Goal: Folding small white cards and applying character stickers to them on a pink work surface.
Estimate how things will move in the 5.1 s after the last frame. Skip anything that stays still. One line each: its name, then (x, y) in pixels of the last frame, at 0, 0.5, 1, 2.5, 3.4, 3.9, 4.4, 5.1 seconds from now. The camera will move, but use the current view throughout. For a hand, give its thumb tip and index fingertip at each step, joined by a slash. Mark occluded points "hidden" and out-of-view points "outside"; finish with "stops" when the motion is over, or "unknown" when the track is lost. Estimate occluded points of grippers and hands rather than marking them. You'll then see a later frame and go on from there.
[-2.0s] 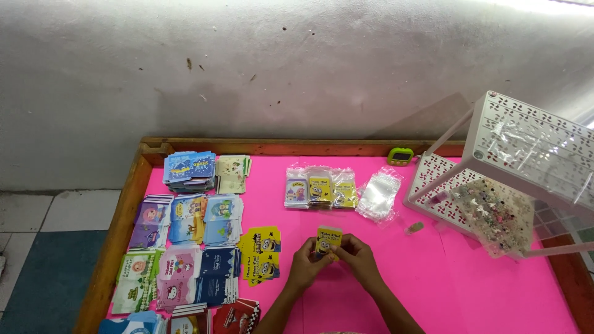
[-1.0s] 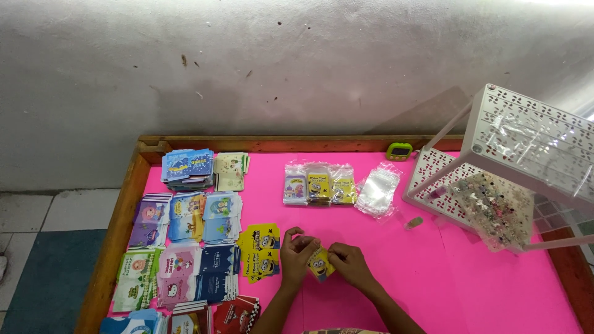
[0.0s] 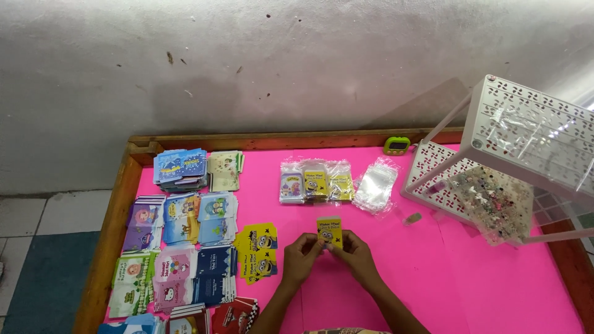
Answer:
yellow Minion envelope in clear sleeve: (329, 232) (336, 238) (324, 229) (340, 184) (341, 180) (339, 182) (339, 180) (344, 182)
left hand: (322, 244)/(323, 241) (325, 247)/(326, 241) (317, 241)/(316, 234) (322, 242)/(320, 232) (323, 242)/(321, 234) (322, 243)/(322, 235) (323, 243)/(322, 235) (295, 237)/(279, 227)
right hand: (331, 249)/(331, 237) (330, 254)/(335, 236) (345, 247)/(352, 236) (349, 196)/(351, 195) (339, 200)/(340, 195) (339, 201)/(338, 197) (335, 200)/(335, 192) (334, 238)/(334, 228)

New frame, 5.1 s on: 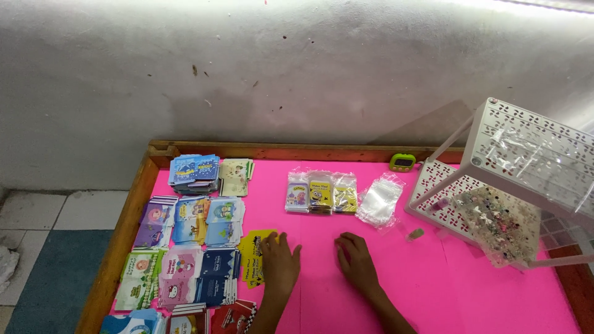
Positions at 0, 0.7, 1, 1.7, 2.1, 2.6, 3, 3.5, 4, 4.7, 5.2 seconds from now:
yellow die-cut card with white back: (255, 256) (274, 252) (272, 250) (277, 249) (357, 276) (354, 263) (341, 251) (345, 243) (351, 255) (341, 259) (338, 258)
glue stick: (415, 234) (415, 234) (415, 234) (415, 234) (415, 234) (415, 234) (415, 234) (415, 234) (422, 226) (366, 248) (354, 266)
left hand: (299, 247)/(284, 236) (292, 252)/(278, 240) (279, 252)/(277, 251) (280, 240)/(276, 243) (346, 248)/(344, 240) (342, 252)/(331, 229) (327, 237)/(318, 221) (326, 241)/(308, 217) (335, 247)/(340, 241) (331, 253)/(336, 244) (332, 254)/(334, 245)
right hand: (337, 250)/(338, 240) (336, 251)/(336, 240) (334, 252)/(335, 241) (340, 250)/(341, 240) (372, 242)/(365, 236) (363, 244)/(360, 239) (352, 249)/(355, 245) (358, 246)/(362, 245) (417, 229)/(443, 223) (358, 248)/(361, 246) (348, 271)/(351, 268)

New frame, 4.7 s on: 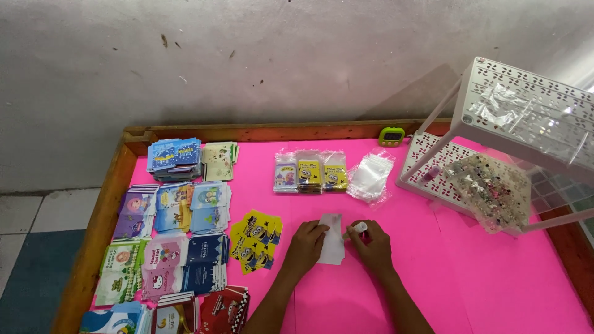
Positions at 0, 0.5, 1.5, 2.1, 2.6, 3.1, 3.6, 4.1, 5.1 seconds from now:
glue stick: (357, 229) (345, 248) (344, 249) (345, 236) (328, 259) (327, 260) (344, 236) (346, 240) (379, 215)
right hand: (349, 230)/(352, 228) (340, 254)/(342, 251) (339, 256)/(340, 250) (339, 237)/(341, 232) (323, 265)/(323, 258) (322, 264)/(320, 260) (340, 238)/(340, 231) (338, 243)/(341, 238) (377, 218)/(383, 213)

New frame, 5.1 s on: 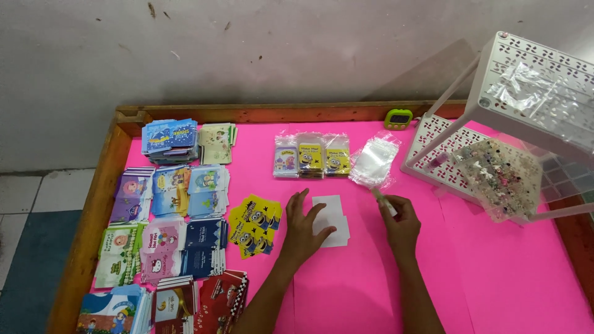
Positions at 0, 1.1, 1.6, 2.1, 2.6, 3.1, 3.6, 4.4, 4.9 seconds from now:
glue stick: (383, 201) (419, 196) (413, 194) stops
left hand: (334, 225)/(324, 204) (339, 249)/(348, 233) (338, 240)/(335, 238) (322, 240)/(319, 237) (317, 238)/(317, 236) (318, 238)/(317, 237) (319, 239)/(317, 238) (320, 238)/(325, 237) (321, 238)/(327, 238)
right hand: (381, 205)/(388, 199) (407, 202)/(425, 193) (357, 227)/(353, 224) (343, 238)/(345, 237) (342, 233)/(345, 233) (340, 233)/(345, 232) (339, 234)/(344, 234) (347, 227)/(352, 225) (340, 236)/(346, 228)

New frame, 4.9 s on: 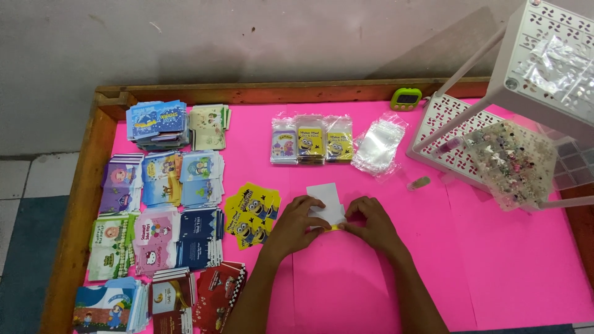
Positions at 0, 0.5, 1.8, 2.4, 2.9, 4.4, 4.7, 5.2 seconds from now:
left hand: (322, 230)/(328, 230) (321, 231)/(329, 230) (315, 232)/(326, 211) stops
right hand: (342, 227)/(348, 219) (345, 228)/(348, 220) (324, 236)/(330, 242) (339, 234)/(346, 241) (355, 228)/(361, 235) (326, 236)/(335, 244) (351, 233)/(360, 239) (322, 237)/(332, 244)

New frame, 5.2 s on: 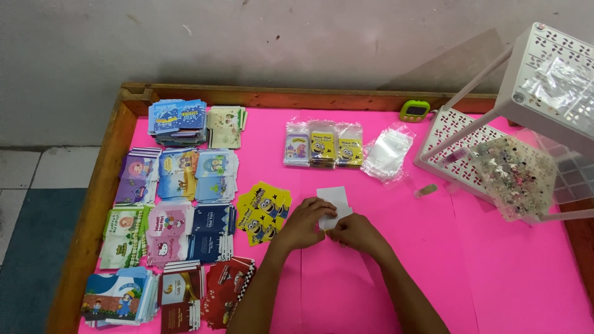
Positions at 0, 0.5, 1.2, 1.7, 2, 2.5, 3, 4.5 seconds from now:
yellow die-cut card with white back: (333, 208) (337, 211) (337, 231) (336, 233) (336, 235) (338, 235) (338, 237) (336, 250)
left hand: (322, 233)/(334, 215) (335, 227)/(341, 216) (340, 223)/(339, 212) (334, 216)/(339, 216) (333, 215)/(338, 218) (330, 223)/(337, 219) (337, 219)/(340, 213) (339, 223)/(341, 222)
right hand: (330, 236)/(339, 243) (372, 222)/(372, 226) (346, 234)/(345, 210) (347, 235)/(348, 215) (348, 236)/(347, 217) (355, 226)/(350, 220) (353, 226)/(351, 217) (348, 224)/(345, 223)

